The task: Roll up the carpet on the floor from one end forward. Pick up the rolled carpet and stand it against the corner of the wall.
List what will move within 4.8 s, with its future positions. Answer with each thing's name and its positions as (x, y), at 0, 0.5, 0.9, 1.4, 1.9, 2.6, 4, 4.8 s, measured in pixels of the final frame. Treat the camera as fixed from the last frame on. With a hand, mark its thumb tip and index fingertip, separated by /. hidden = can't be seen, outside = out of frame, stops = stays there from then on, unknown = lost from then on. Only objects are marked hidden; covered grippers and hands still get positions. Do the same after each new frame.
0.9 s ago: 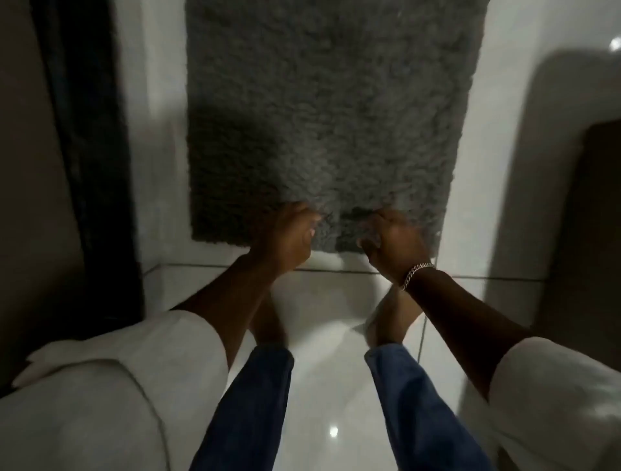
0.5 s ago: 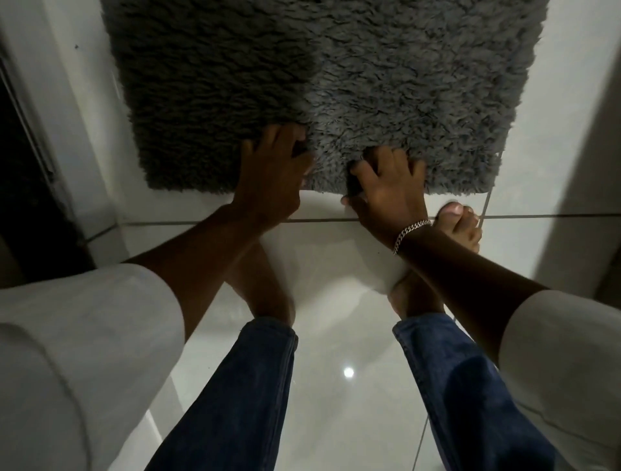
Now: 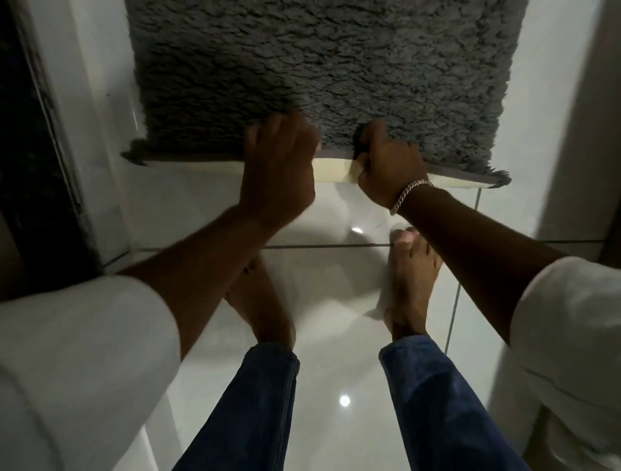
gray shaggy carpet with cream backing: (323, 87) (323, 70) (327, 19) outside outside outside outside outside
left hand: (302, 172)/(310, 160) (282, 140)/(314, 113) (309, 89)/(318, 48) (335, 32)/outside outside outside outside outside
right hand: (365, 158)/(368, 135) (343, 163)/(361, 133) (357, 78)/(371, 54) (354, 36)/outside outside outside outside outside

